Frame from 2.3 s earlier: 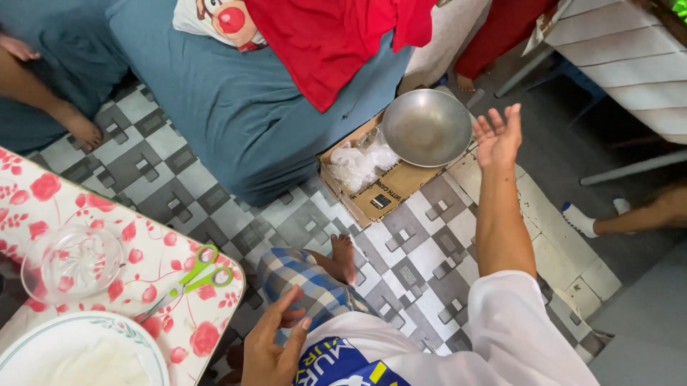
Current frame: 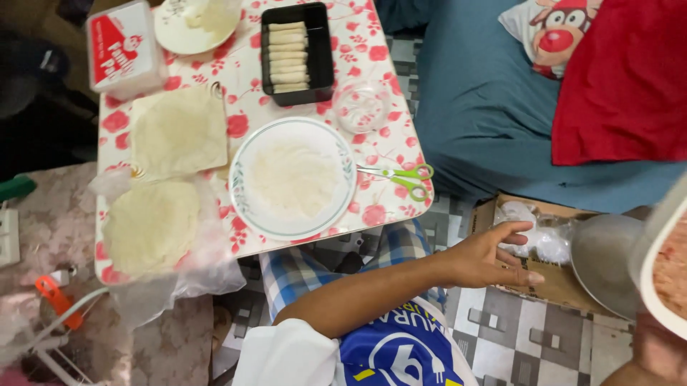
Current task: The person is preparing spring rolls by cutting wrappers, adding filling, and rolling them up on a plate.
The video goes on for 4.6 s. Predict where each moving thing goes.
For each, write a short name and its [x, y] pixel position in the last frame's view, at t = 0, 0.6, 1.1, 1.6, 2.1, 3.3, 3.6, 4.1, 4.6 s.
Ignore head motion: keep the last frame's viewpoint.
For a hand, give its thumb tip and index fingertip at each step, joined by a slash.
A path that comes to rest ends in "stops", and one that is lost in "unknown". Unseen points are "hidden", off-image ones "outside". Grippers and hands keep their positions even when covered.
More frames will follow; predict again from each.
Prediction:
white dish of meat filling: [668, 257] [563, 162] [546, 145] [524, 125] [483, 89] [218, 42] [226, 56] [239, 59] [246, 62]
black tray of spring rolls: [296, 54] [296, 54] [296, 51] [300, 35] [318, 12] [308, 6] stops
left hand: [535, 284]/[531, 228] [277, 147]/[271, 125] [284, 97]/[271, 80] [296, 85]/[292, 78] [312, 58]/[309, 49] [160, 43]/[155, 19] [177, 56]/[175, 33] [191, 65]/[191, 43] [193, 66]/[197, 51]
right hand: outside [555, 261]/[586, 199] [542, 221]/[560, 186] [523, 191]/[524, 163] [467, 144]/[502, 87] [257, 73]/[259, 80] [282, 74]/[308, 70] [325, 85]/[332, 69] [340, 68]/[342, 48]

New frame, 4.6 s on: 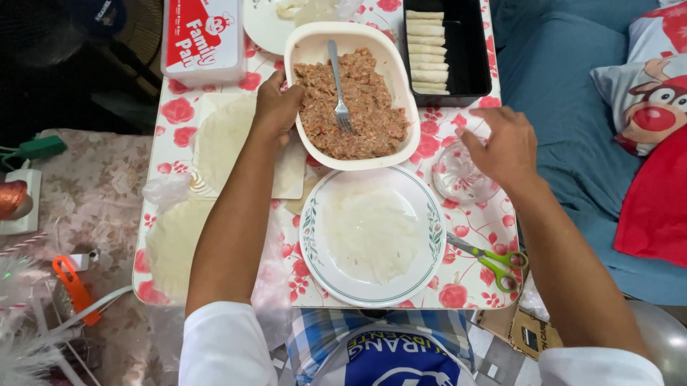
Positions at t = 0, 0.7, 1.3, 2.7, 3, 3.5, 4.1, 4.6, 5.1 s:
white dish of meat filling: [352, 95] [367, 95] [362, 96] [358, 97] [360, 103] stops
metal fork: [338, 88] [338, 88] [338, 88] [338, 88] [338, 88] [338, 88] [313, 77] [351, 100] [358, 89]
black tray of spring rolls: [445, 48] [456, 50] [458, 58] [459, 82] [445, 62] stops
left hand: [299, 94]/[303, 72] [313, 84]/[316, 69] [305, 99]/[307, 85] [298, 94]/[282, 83] [289, 102]/[277, 85] [276, 163]/[281, 134] [242, 165]/[248, 137] [246, 184]/[249, 155] [262, 167]/[262, 144]
right hand: [463, 133]/[472, 111] [472, 111]/[471, 87] [468, 114]/[464, 98] [467, 133]/[465, 124] [461, 128]/[462, 112] [364, 69]/[337, 60] [319, 41]/[318, 24] [389, 99]/[384, 91] [416, 82]/[418, 103]

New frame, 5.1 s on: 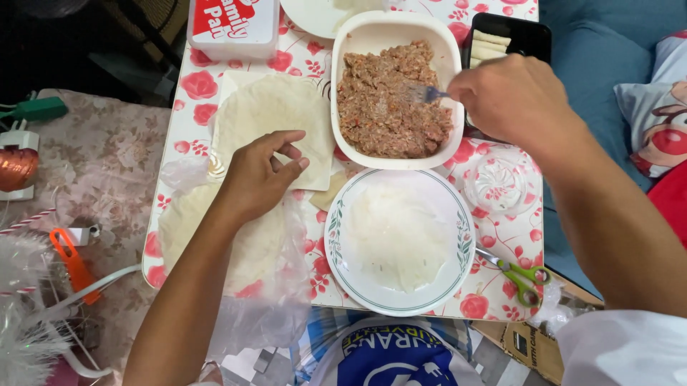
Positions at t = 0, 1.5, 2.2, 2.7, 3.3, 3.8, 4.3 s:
metal fork: [442, 94] [388, 97] [465, 172] [458, 249] [446, 264] [435, 272] [435, 270]
small portion of meat filling: hidden hidden [424, 173] [427, 265] [432, 287] stops
left hand: [303, 162]/[304, 136] [341, 147]/[334, 116] [338, 165]/[332, 140] [409, 253]/[426, 232] [419, 285]/[434, 262] [424, 293]/[424, 274] [419, 281]/[418, 271]
right hand: [483, 89]/[483, 111] [420, 96]/[399, 101] [498, 183]/[493, 180] [496, 262]/[491, 258] [493, 262]/[506, 287] [483, 271]/[487, 297] [482, 269]/[485, 292]

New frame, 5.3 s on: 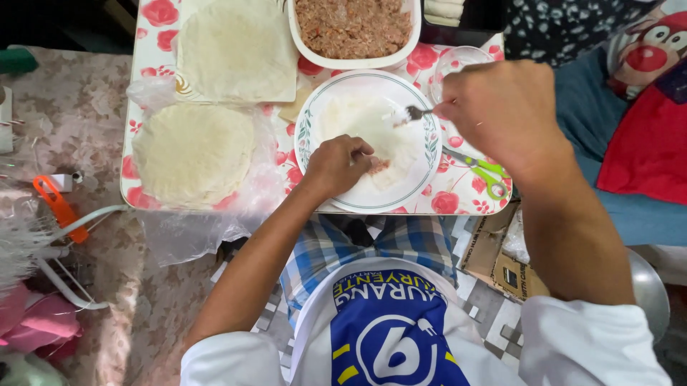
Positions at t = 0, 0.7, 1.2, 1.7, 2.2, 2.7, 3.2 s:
metal fork: [425, 112] [373, 29] [382, 29] stops
left hand: [374, 159]/[371, 157] [362, 167]/[366, 152] [361, 163]/[365, 157] [362, 162]/[365, 156] [361, 163]/[364, 159] [364, 164]/[366, 159] [367, 164]/[367, 161]
right hand: [439, 108]/[460, 109] [395, 27]/[390, 26] [407, 41]/[405, 20] [376, 172]/[365, 147] [374, 167]/[370, 155] [376, 166]/[373, 158] [377, 166]/[377, 158]

